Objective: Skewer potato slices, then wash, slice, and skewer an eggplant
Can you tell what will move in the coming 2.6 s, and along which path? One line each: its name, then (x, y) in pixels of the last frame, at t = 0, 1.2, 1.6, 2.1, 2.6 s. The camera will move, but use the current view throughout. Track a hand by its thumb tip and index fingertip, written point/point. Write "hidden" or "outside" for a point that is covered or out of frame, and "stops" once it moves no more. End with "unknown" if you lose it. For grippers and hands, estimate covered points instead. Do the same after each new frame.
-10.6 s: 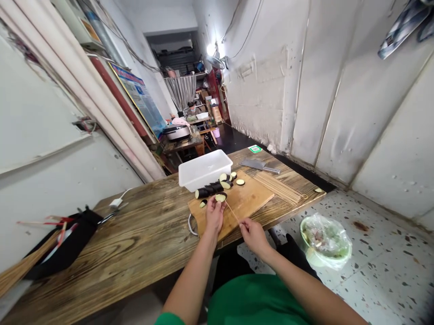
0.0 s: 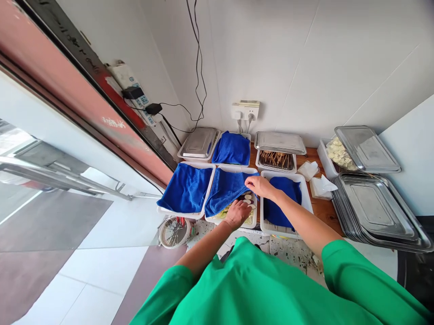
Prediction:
finished skewer of vegetable slices: (248, 200) (237, 196) (246, 207) stops
left hand: (250, 212)/(251, 209) (230, 202)/(233, 199) (252, 228)/(256, 226) (251, 219)/(254, 214) (248, 192)/(247, 192)
right hand: (249, 184)/(246, 187) (255, 190)/(250, 190) (256, 203)/(256, 206) (296, 247)/(293, 251) (271, 242)/(265, 234)

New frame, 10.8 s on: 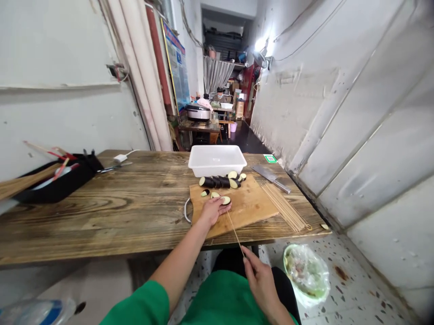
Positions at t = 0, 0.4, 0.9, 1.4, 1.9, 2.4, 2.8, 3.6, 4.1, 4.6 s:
wooden skewer: (236, 234) (235, 228) (234, 228) (235, 226) (234, 224) (232, 222) (233, 223) (232, 226) (253, 209) (257, 212)
round eggplant slice: (226, 200) (226, 200) (226, 202) (227, 202) (227, 201) (226, 201) (226, 202) (227, 206) (254, 222) (258, 228)
left hand: (225, 199)/(225, 197) (225, 198)/(225, 198) (224, 199)/(226, 199) (228, 199)/(227, 199) (228, 200)/(228, 199) (228, 200)/(228, 199) (227, 200)/(227, 199) (227, 204)/(229, 205) (237, 194)/(241, 188) (241, 186)/(240, 182)
right hand: (246, 260)/(240, 247) (244, 256)/(239, 244) (243, 254)/(238, 241) (242, 250)/(237, 239) (241, 246)/(235, 235) (237, 242)/(232, 232) (237, 238)/(232, 231) (238, 243)/(231, 237) (257, 230)/(252, 231) (262, 238)/(256, 237)

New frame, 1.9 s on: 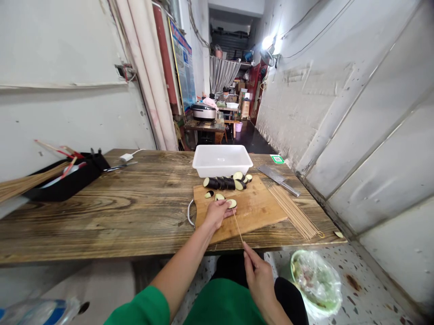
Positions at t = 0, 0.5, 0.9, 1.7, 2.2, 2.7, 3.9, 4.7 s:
wooden skewer: (239, 229) (237, 227) (238, 228) (237, 231) (260, 214) (265, 217) (245, 230) (245, 232)
round eggplant slice: (232, 204) (231, 204) (231, 204) (232, 209) (263, 228) (270, 235) (250, 248) (249, 252)
oval eggplant slice: (239, 185) (239, 185) (239, 185) (239, 185) (239, 185) (245, 185) (239, 204) (237, 203)
left hand: (233, 202)/(233, 201) (233, 202)/(233, 201) (233, 203)/(232, 201) (232, 207)/(234, 208) (243, 197)/(248, 190) (247, 188)/(246, 183) (234, 202)/(230, 200) (232, 200)/(232, 198)
right hand: (246, 254)/(240, 241) (243, 249)/(237, 238) (243, 245)/(238, 236) (244, 250)/(237, 243) (265, 238)/(258, 238) (270, 247)/(263, 244) (252, 260)/(245, 256) (253, 264)/(246, 258)

